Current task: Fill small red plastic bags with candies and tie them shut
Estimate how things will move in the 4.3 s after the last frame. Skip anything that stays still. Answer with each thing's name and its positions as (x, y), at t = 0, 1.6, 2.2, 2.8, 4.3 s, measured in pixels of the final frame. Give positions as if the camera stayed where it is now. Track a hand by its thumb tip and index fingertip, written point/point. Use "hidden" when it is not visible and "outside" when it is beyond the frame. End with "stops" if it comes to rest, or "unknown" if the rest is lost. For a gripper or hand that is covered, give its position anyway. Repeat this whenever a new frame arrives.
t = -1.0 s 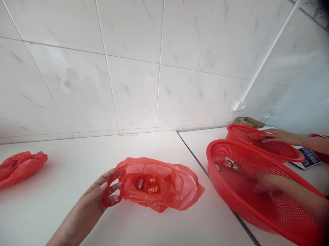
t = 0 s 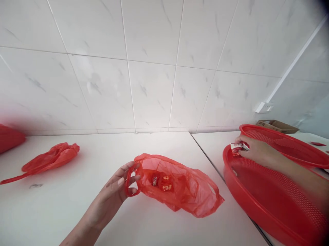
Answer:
small red plastic bag: (176, 184) (172, 186) (166, 188) (167, 162) (154, 168)
handful of wrapped candies: (239, 148) (160, 176) (160, 176) hidden hidden
red and white wrapped candy: hidden (242, 149) (170, 196) hidden hidden
left hand: (126, 175)/(134, 163) (122, 179)/(134, 163) (122, 183)/(131, 162) (119, 135)/(117, 111) (151, 152)/(150, 142)
right hand: (239, 151)/(238, 149) (241, 140)/(243, 139) (193, 178)/(191, 162) (225, 120)/(224, 126) (150, 134)/(146, 144)

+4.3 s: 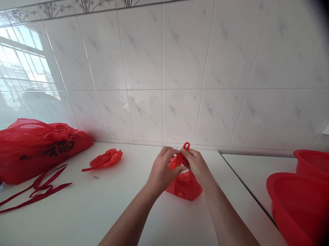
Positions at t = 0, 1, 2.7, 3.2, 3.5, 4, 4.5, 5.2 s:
small red plastic bag: (184, 179) (186, 181) (58, 158) hidden hidden hidden hidden hidden
small red plastic bag: (110, 157) (110, 157) (110, 157) (110, 157) (111, 159) (165, 170) (174, 171) (176, 167)
small red plastic bag: (102, 161) (102, 161) (102, 161) (102, 161) (105, 163) (154, 166) (129, 162) (125, 165)
left hand: (182, 164)/(181, 155) (175, 166)/(174, 171) (10, 167)/(34, 161) outside (100, 173)/(100, 165) (172, 186)/(169, 168) (138, 169)/(139, 164) (173, 172)/(172, 160)
right hand: (182, 148)/(177, 156) (185, 167)/(181, 161) unknown

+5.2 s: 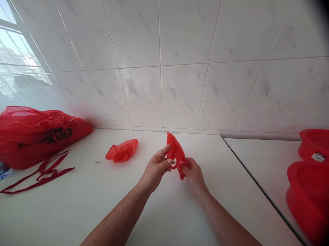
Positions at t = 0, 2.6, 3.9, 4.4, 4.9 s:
small red plastic bag: (175, 152) (193, 186) (196, 181) (201, 184) (199, 187)
left hand: (172, 159)/(171, 146) (178, 173)/(180, 171) (165, 164)/(162, 163) (165, 164)/(163, 161) (163, 163)/(164, 168)
right hand: (181, 166)/(182, 160) (209, 185)/(204, 178) unknown

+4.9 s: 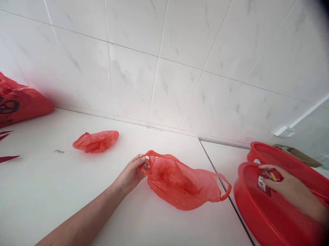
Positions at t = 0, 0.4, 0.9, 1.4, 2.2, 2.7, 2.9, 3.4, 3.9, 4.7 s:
small red plastic bag: (181, 182) (176, 186) (160, 172) (154, 174) (155, 173) (152, 171) (152, 171) (152, 174) (157, 167) (157, 162)
handful of wrapped candies: (269, 179) (202, 172) (157, 169) (157, 169) (157, 169) hidden hidden hidden hidden hidden
left hand: (147, 158)/(147, 163) (146, 156)/(147, 161) (131, 149)/(127, 154) (130, 152)/(131, 154) (130, 160)/(131, 148) (134, 159)/(137, 149) (134, 159)/(136, 150) (134, 163)/(137, 153) (130, 159)/(132, 148) (131, 150)/(131, 140)
right hand: (259, 178)/(260, 170) (200, 175)/(190, 167) (190, 158)/(187, 154) (171, 160)/(171, 163) (181, 160)/(180, 153) unknown

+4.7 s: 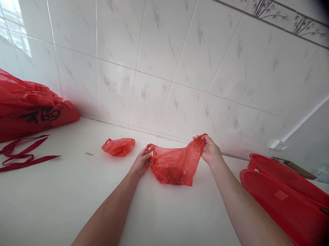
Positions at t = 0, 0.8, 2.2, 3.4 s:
small red plastic bag: (176, 164) (186, 155) (189, 169) (183, 172)
left hand: (153, 154)/(152, 146) (174, 126)/(173, 121) (180, 151)/(184, 149) (163, 183)/(166, 189)
right hand: (203, 134)/(205, 138) (214, 132)/(212, 132) (192, 142)/(183, 149) (185, 151)/(184, 152)

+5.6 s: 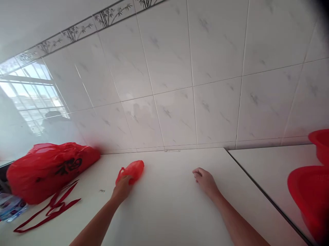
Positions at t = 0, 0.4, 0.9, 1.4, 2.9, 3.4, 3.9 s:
small red plastic bag: (132, 172) (179, 168) (179, 165) (167, 171) (176, 178) (184, 182) (190, 184)
left hand: (140, 183)/(142, 180) (172, 169)/(175, 172) (155, 166)/(155, 169) (169, 176)/(170, 172) (168, 179)/(167, 179) (167, 187)/(170, 184) (182, 195)/(189, 198)
right hand: (195, 175)/(193, 175) (191, 169)/(189, 166) (200, 166)/(203, 167) (186, 176)/(188, 179) (192, 190)/(191, 184) unknown

